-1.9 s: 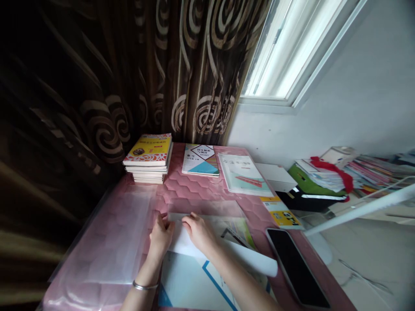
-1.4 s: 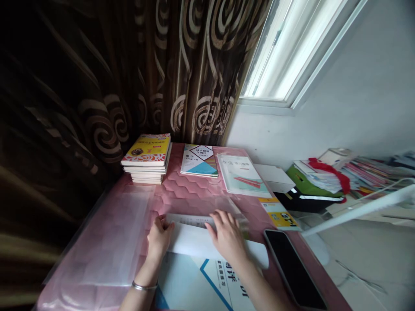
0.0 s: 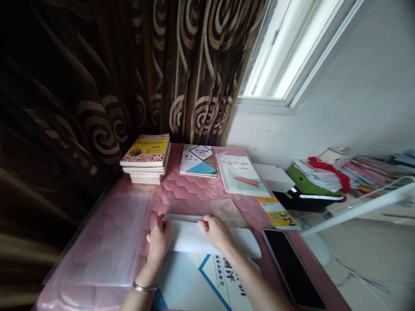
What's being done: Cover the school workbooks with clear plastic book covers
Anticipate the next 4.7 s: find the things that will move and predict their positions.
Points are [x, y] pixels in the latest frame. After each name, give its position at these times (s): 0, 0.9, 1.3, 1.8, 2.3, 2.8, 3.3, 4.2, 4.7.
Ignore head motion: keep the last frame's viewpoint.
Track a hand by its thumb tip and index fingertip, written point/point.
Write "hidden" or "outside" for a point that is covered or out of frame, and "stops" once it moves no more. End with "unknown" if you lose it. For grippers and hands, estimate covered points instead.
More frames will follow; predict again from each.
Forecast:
blue and white Chinese workbook: [206, 268] [208, 266] [209, 266] [209, 264] [210, 264] [211, 263] [210, 262] [214, 257] [212, 254]
clear plastic book cover: [201, 210] [204, 208] [204, 207] [202, 206] [201, 205] [202, 205] [201, 203] [199, 199] [202, 195]
left hand: [165, 221]/[165, 216] [167, 222]/[165, 215] [173, 224]/[172, 211] [209, 235]/[210, 226] [211, 230]/[205, 218] [212, 228]/[208, 215] [210, 227]/[208, 216] [231, 218]/[228, 209] [198, 214]/[197, 209]
right hand: [202, 220]/[203, 225] [240, 225]/[244, 223] [237, 223]/[240, 221] [243, 227]/[242, 225] [243, 230]/[239, 226] [244, 226]/[237, 222] [240, 222]/[239, 217] [239, 214]/[240, 208] [242, 213]/[241, 213]

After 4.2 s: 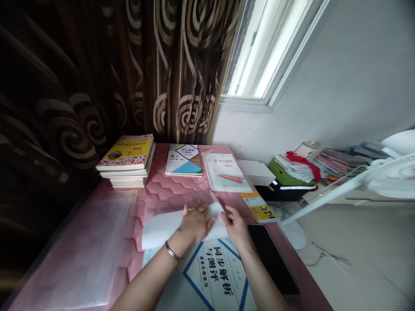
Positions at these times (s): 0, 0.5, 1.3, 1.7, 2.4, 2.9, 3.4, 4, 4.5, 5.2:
blue and white Chinese workbook: [198, 259] [195, 257] [194, 257] [195, 265] [194, 266] [193, 267] [194, 266] [192, 264] [186, 262] [192, 243]
clear plastic book cover: [184, 201] [185, 197] [195, 192] [193, 204] [192, 207] [192, 213] [195, 213] [190, 213] [187, 204] [190, 172]
left hand: [214, 218]/[212, 208] [180, 217]/[181, 212] [149, 217]/[151, 225] [149, 225]/[149, 234] [147, 234]/[146, 248] [151, 227]/[145, 240] [149, 229]/[149, 236] [144, 244]/[143, 235] [141, 244]/[142, 240] [153, 198]/[152, 200]
right hand: [222, 213]/[224, 206] [225, 212]/[224, 212] [234, 220]/[235, 221] [234, 227]/[233, 235] [234, 227]/[231, 235] [231, 230]/[235, 230] [152, 252]/[149, 237] [157, 249]/[152, 236] [206, 233]/[208, 226] [227, 191]/[232, 189]

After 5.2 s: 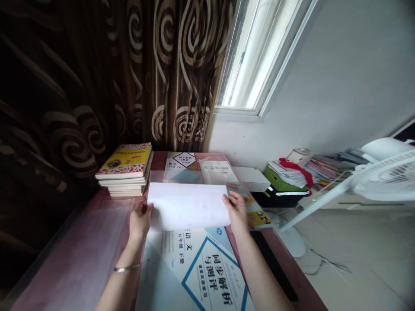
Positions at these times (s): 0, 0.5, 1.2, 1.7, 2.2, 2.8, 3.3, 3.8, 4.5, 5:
clear plastic book cover: [188, 179] [183, 190] [181, 187] [187, 174] [190, 175] [194, 178] [195, 179] [193, 179] [191, 181] [185, 182]
right hand: [224, 197]/[229, 195] [216, 202]/[216, 204] [211, 195]/[212, 200] [221, 195]/[221, 200] unknown

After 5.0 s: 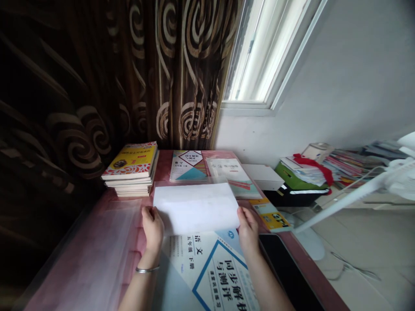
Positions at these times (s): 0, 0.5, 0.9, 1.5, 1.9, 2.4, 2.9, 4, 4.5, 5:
blue and white Chinese workbook: [201, 251] [200, 252] [200, 255] [201, 252] [199, 259] stops
clear plastic book cover: [193, 182] [194, 187] [195, 201] [183, 193] [178, 200] stops
left hand: [154, 208]/[154, 212] [155, 210]/[155, 212] [157, 213]/[156, 215] [201, 187]/[206, 178] [207, 182]/[210, 189] [209, 185]/[211, 191] [210, 183]/[212, 189] [216, 182]/[216, 186] [220, 181]/[220, 184] [220, 181]/[220, 184]
right hand: [238, 208]/[235, 211] [236, 207]/[236, 217] [228, 211]/[232, 220] [234, 211]/[232, 211] [232, 212]/[229, 214] stops

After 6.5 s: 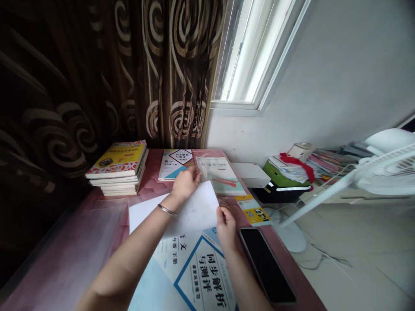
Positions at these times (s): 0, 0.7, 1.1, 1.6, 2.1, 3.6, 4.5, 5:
blue and white Chinese workbook: [183, 251] [182, 243] [175, 246] [180, 245] [179, 246] [182, 243] [180, 244] [181, 247]
clear plastic book cover: [169, 194] [186, 179] [175, 192] [176, 188] [181, 192] [175, 187] [175, 187] [170, 187]
left hand: [201, 175]/[200, 173] [145, 207]/[147, 202] [146, 216]/[149, 200] [144, 222]/[148, 199] [145, 220]/[150, 195] [147, 214]/[148, 202] [146, 207]/[149, 203] [148, 205]/[150, 203]
right hand: [219, 208]/[215, 211] [219, 205]/[218, 208] [175, 209]/[175, 205] [140, 225]/[136, 216] [137, 228]/[133, 223] [157, 227]/[155, 211] [216, 214]/[221, 209] [221, 253]/[226, 260]

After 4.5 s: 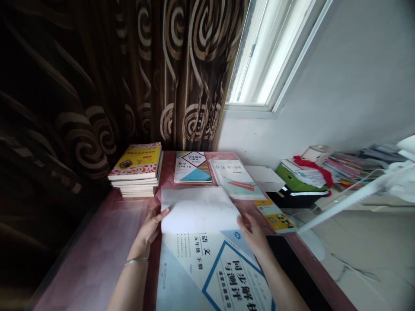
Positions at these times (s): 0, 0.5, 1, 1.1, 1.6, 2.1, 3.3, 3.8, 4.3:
blue and white Chinese workbook: [204, 249] [207, 252] [245, 232] [236, 227] [218, 225] [218, 228] stops
clear plastic book cover: [195, 190] [192, 190] [192, 183] [182, 195] [169, 219] [168, 219] [166, 223] stops
left hand: [170, 209]/[171, 206] [171, 208]/[171, 205] [191, 239]/[190, 232] [194, 244]/[191, 239] [197, 263]/[190, 244] [195, 260]/[189, 257] [199, 263]/[194, 264] [200, 263]/[197, 265] [204, 262]/[199, 271]
right hand: [239, 218]/[242, 214] [250, 261]/[255, 268] [263, 186]/[261, 185] [253, 186]/[248, 184] [202, 253]/[195, 239] [202, 264]/[190, 252] [202, 270]/[191, 258] [207, 270]/[194, 257] [210, 269]/[197, 256]

